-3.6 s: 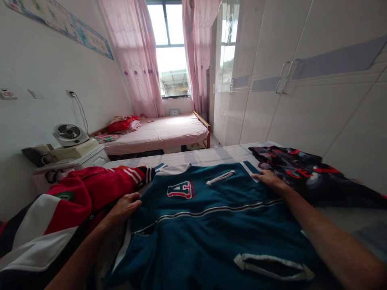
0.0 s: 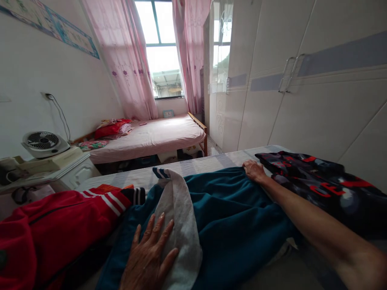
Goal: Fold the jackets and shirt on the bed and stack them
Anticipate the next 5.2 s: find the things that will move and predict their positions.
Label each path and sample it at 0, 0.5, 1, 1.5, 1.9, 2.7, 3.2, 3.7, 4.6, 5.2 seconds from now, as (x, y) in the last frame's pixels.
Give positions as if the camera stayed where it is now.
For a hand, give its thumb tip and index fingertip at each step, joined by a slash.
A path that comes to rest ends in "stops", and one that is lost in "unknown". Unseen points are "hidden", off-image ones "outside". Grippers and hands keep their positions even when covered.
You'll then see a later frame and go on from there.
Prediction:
teal varsity jacket with gray sleeves: (209, 222) (211, 228) (209, 219) (211, 227) (208, 222) (205, 225) (205, 230) (205, 228) (203, 234) (202, 240)
left hand: (172, 248)/(174, 222) (172, 249)/(173, 223) outside/(245, 254) (161, 197)/(158, 191) (136, 180)/(140, 180) (159, 207)/(156, 193) (187, 267)/(196, 241) (186, 267)/(195, 248) (151, 264)/(154, 244) outside/(166, 282)
right hand: (246, 165)/(243, 165) (236, 179)/(232, 174) (243, 165)/(242, 165) (248, 169)/(242, 167) (261, 151)/(254, 153) (202, 166)/(200, 166) (185, 166)/(180, 165) (217, 214)/(210, 203) (210, 212)/(202, 210) (289, 201)/(283, 199)

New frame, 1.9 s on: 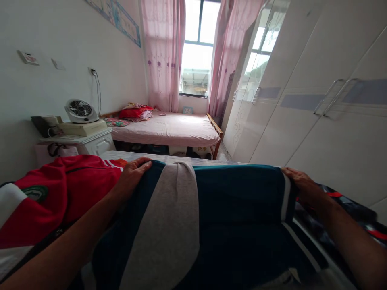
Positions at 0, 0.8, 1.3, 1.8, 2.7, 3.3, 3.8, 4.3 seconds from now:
teal varsity jacket with gray sleeves: (209, 222) (206, 223) (206, 227) (206, 226) (202, 231) (201, 235) (196, 223) (206, 233)
left hand: (154, 162)/(156, 163) (168, 192)/(167, 180) (181, 255)/(194, 235) (181, 254)/(193, 240) (151, 240)/(156, 224) (153, 267)/(161, 261) (149, 262)/(159, 254) (145, 264)/(153, 262)
right hand: (279, 169)/(270, 169) (215, 167)/(212, 166) (201, 162)/(195, 160) (220, 217)/(215, 205) (214, 212)/(207, 208) (300, 228)/(293, 223) (267, 215)/(251, 203) (306, 228)/(293, 221)

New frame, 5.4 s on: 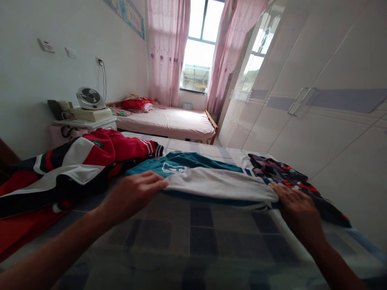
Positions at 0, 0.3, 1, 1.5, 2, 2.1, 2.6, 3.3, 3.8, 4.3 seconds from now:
teal varsity jacket with gray sleeves: (203, 179) (204, 191) (196, 196) (199, 193) (200, 194) (201, 194) (209, 194) (203, 193) (202, 191) (199, 195)
left hand: (159, 188)/(170, 186) (153, 202)/(160, 192) (152, 169)/(153, 163) (176, 157)/(173, 157) (175, 150)/(171, 151) (180, 150)/(175, 154) (195, 173)/(195, 177) (182, 153)/(182, 153) (184, 146)/(186, 142) (176, 153)/(177, 152)
right hand: (279, 202)/(267, 187) (285, 214)/(269, 201) (214, 178)/(211, 171) (215, 179)/(210, 172) (215, 179)/(210, 172) (215, 179)/(210, 172) (216, 180)/(212, 177) (216, 180)/(212, 176) (216, 180)/(211, 173) (220, 179)/(215, 172)

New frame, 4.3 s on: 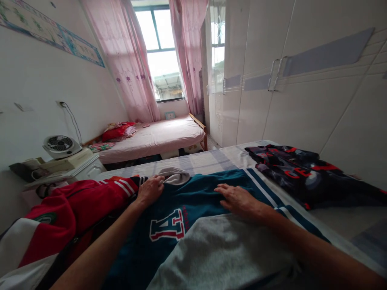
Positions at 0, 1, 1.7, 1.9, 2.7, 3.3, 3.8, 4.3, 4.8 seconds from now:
teal varsity jacket with gray sleeves: (206, 226) (208, 213) (211, 215) (209, 218) (214, 231) (201, 242) (187, 258) (206, 240) (207, 243)
left hand: (162, 182)/(165, 179) (169, 177)/(172, 171) (173, 172)/(171, 169) (160, 169)/(161, 167) unknown
right hand: (223, 198)/(215, 189) (234, 170)/(234, 169) (242, 171)/(239, 168) (250, 169)/(248, 166) (274, 191)/(262, 191) (180, 193)/(180, 195) (154, 190)/(156, 188) unknown

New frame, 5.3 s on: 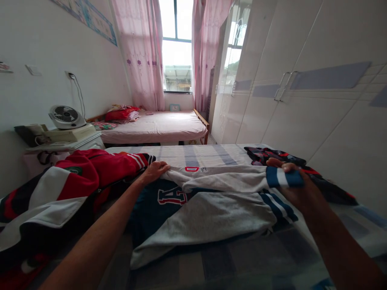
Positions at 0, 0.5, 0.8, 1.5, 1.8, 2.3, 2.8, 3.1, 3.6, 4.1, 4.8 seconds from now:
left hand: (170, 166)/(167, 172) (187, 192)/(193, 189) (187, 197)/(193, 192) (181, 206)/(180, 205) (176, 209)/(177, 206) (184, 195)/(191, 190) (177, 196)/(185, 193) (161, 205)/(160, 191) (127, 208)/(130, 209) (140, 206)/(144, 203) (153, 200)/(160, 192)
right hand: (279, 172)/(282, 171) (262, 184)/(257, 176) (265, 178)/(260, 171) (268, 198)/(269, 193) (273, 197)/(274, 193) (262, 196)/(254, 187) (258, 188)/(253, 182) (222, 192)/(220, 179) (220, 198)/(217, 187) (218, 192)/(216, 182) (192, 195)/(188, 189)

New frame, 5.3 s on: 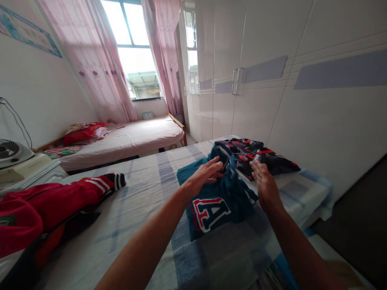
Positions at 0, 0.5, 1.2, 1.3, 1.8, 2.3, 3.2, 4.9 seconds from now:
teal varsity jacket with gray sleeves: (215, 196) (212, 194) (213, 198) (214, 199) (186, 198) (180, 206) (182, 205) (183, 196)
left hand: (218, 166)/(221, 161) (199, 191)/(199, 181) (186, 171)/(186, 174) (184, 173)/(184, 174) (154, 224)/(158, 209) (176, 233)/(179, 207) (177, 236)/(180, 208) (159, 226)/(169, 206)
right hand: (261, 166)/(252, 158) (228, 195)/(226, 182) (239, 191)/(242, 184) (238, 189)/(239, 181) (198, 161)/(192, 153) (151, 178)/(148, 180) (140, 180)/(146, 180) (194, 195)/(195, 195)

